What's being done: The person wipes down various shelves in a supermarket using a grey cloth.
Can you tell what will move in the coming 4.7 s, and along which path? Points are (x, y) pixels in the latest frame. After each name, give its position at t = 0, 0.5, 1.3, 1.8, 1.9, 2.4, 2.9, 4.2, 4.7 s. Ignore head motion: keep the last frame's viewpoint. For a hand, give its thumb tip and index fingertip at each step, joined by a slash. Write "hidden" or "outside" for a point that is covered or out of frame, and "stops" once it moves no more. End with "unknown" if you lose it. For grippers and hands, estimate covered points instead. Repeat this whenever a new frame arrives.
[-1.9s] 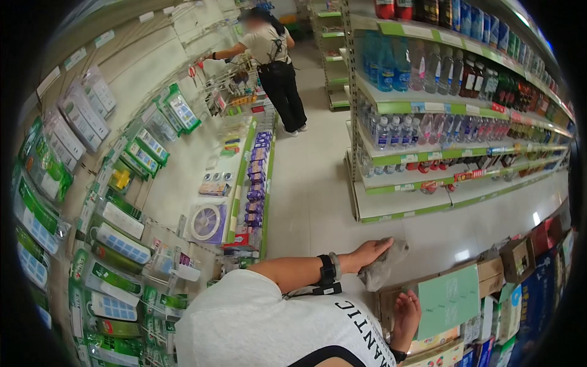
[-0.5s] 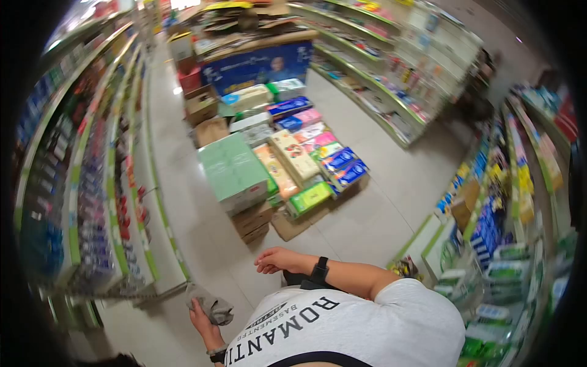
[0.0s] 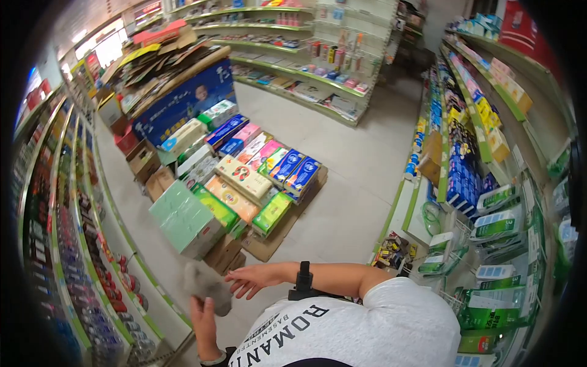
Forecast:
grey cloth: (207, 285) (342, 204) (483, 145) (473, 183) (478, 183) (495, 162) (494, 160) (480, 148) (477, 152)
left hand: (218, 297)/(209, 280) (345, 213)/(346, 193) (374, 160)/(382, 150) (391, 138)/(398, 136) (404, 135)/(410, 134) (448, 136)/(456, 135) (471, 148)/(482, 142) (466, 131)/(476, 124) (441, 143)/(448, 147)
right hand: (228, 268)/(227, 283) (344, 189)/(329, 195) (479, 156)/(485, 143) (480, 184)/(490, 185) (483, 181)/(491, 185) (497, 161)/(503, 163) (494, 160)/(500, 161) (479, 152)/(485, 144) (474, 155)/(482, 149)

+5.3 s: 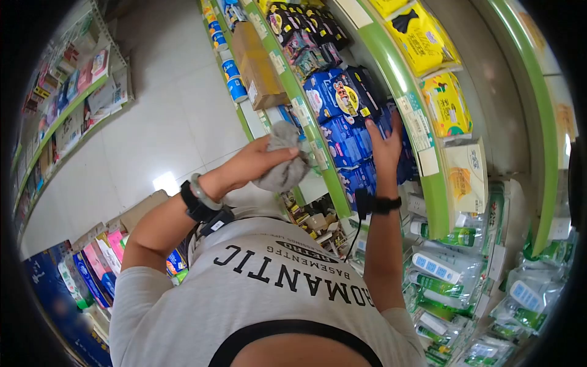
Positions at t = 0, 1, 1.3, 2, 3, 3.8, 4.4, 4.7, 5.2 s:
grey cloth: (283, 160) (220, 145) (213, 134) (213, 138) (201, 159) (124, 52) (161, 6) outside (240, 6)
left hand: (290, 148)/(298, 145) (223, 127)/(233, 128) (213, 112)/(224, 118) (227, 135)/(243, 135) (188, 147)/(200, 132) (127, 31)/(134, 36) outside outside outside
right hand: (366, 119)/(393, 107) (341, 103)/(373, 87) (347, 140)/(373, 136) (259, 171)/(275, 139) (216, 147)/(220, 137) (128, 48)/(142, 41) outside outside outside

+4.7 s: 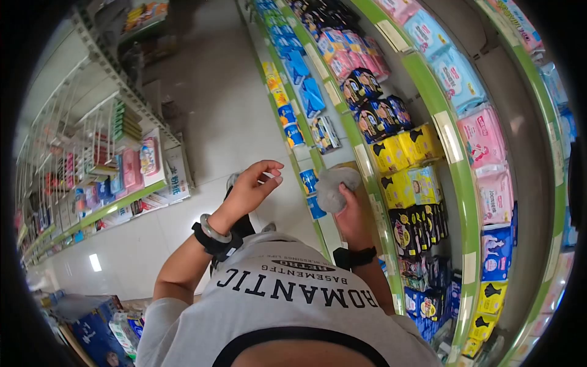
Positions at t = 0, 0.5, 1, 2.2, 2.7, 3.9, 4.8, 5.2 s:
grey cloth: (335, 188) (357, 176) (322, 113) (325, 123) (316, 139) (188, 121) (52, 141) (58, 116)
left hand: (281, 177)/(283, 166) (314, 126)/(320, 122) (322, 114)/(323, 105) (331, 137)/(341, 135) (314, 136)/(325, 130) (101, 126)/(91, 112) (58, 151)/(45, 152) (54, 148)/(44, 151)
right hand: (343, 184)/(339, 173) (369, 164)/(365, 161) (336, 119)/(325, 120) (351, 165)/(350, 162) (334, 135)/(325, 132) (183, 117)/(185, 102) (66, 130)/(45, 138) (72, 98)/(53, 107)

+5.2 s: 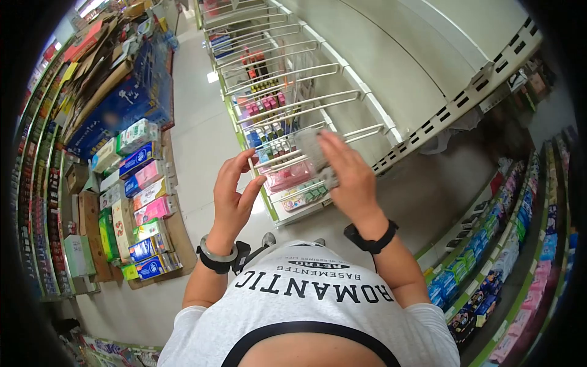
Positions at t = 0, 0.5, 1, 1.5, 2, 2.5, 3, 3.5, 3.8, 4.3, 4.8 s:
grey cloth: (314, 152) (381, 128) (312, 150) (310, 135) (265, 125) (349, 99) (299, 80) (242, 90) (297, 76) (320, 71) outside
left hand: (261, 173)/(253, 147) (262, 172)/(257, 148) (262, 171)/(256, 147) (235, 149)/(220, 125) (240, 128)/(233, 108) (240, 129)/(233, 111) (238, 113)/(211, 90) (247, 118)/(221, 93) (251, 118)/(221, 94) (248, 117)/(223, 92) (240, 106)/(204, 73)
right hand: (344, 170)/(326, 135) (380, 150)/(388, 118) (313, 175)/(319, 135) (315, 127)/(314, 94) (283, 120)/(267, 107) (360, 93)/(354, 85) (292, 74)/(284, 61) (253, 84)/(245, 80) (296, 54)/(286, 46) (315, 67)/(307, 61) outside

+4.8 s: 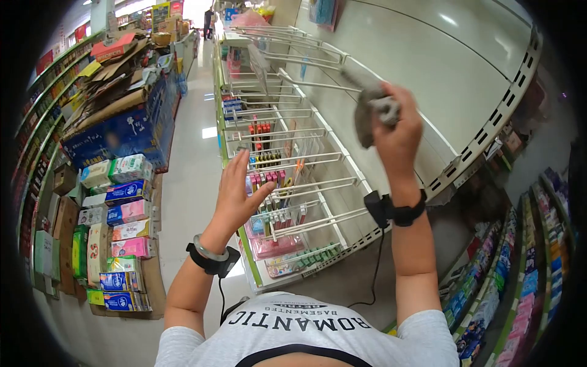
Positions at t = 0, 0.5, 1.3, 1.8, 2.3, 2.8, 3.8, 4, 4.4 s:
grey cloth: (374, 113) (360, 101) (371, 102) (425, 171) (414, 199) (264, 257) (269, 236) (253, 237) (270, 240)
left hand: (273, 182)/(247, 145) (298, 114)/(268, 52) (289, 110)/(261, 56) (286, 111)/(254, 55) (285, 179)/(240, 113) (260, 269)/(256, 227) (271, 247)/(265, 222) (254, 244)/(249, 222) (274, 259)/(268, 234)
right hand: (380, 99)/(389, 73) (359, 94)/(362, 64) (401, 107)/(388, 76) (442, 177)/(434, 148) (409, 197)/(414, 173) (278, 272)/(278, 228) (299, 234)/(293, 224) (299, 232)/(289, 223) (299, 238)/(295, 222)

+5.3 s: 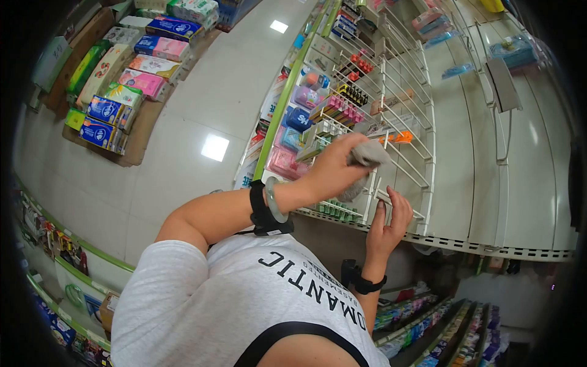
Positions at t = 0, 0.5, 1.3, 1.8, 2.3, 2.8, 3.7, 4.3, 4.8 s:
grey cloth: (364, 162) (376, 172) (379, 183) (340, 156) (365, 203) (368, 197) (333, 205) (339, 247) (371, 287)
left hand: (373, 168)/(373, 148) (369, 184)/(379, 155) (390, 185)/(392, 164) (346, 154)/(344, 131) (374, 207)/(380, 182) (370, 201)/(375, 186) (330, 172)/(336, 180) (344, 243)/(340, 236) (378, 264)/(373, 263)
right hand: (383, 202)/(390, 188) (383, 204)/(393, 189) (386, 204)/(397, 192) (392, 205)/(404, 190) (391, 229)/(399, 220) (381, 232)/(386, 223) (331, 209)/(334, 194) (340, 252)/(346, 250) (381, 306)/(381, 304)

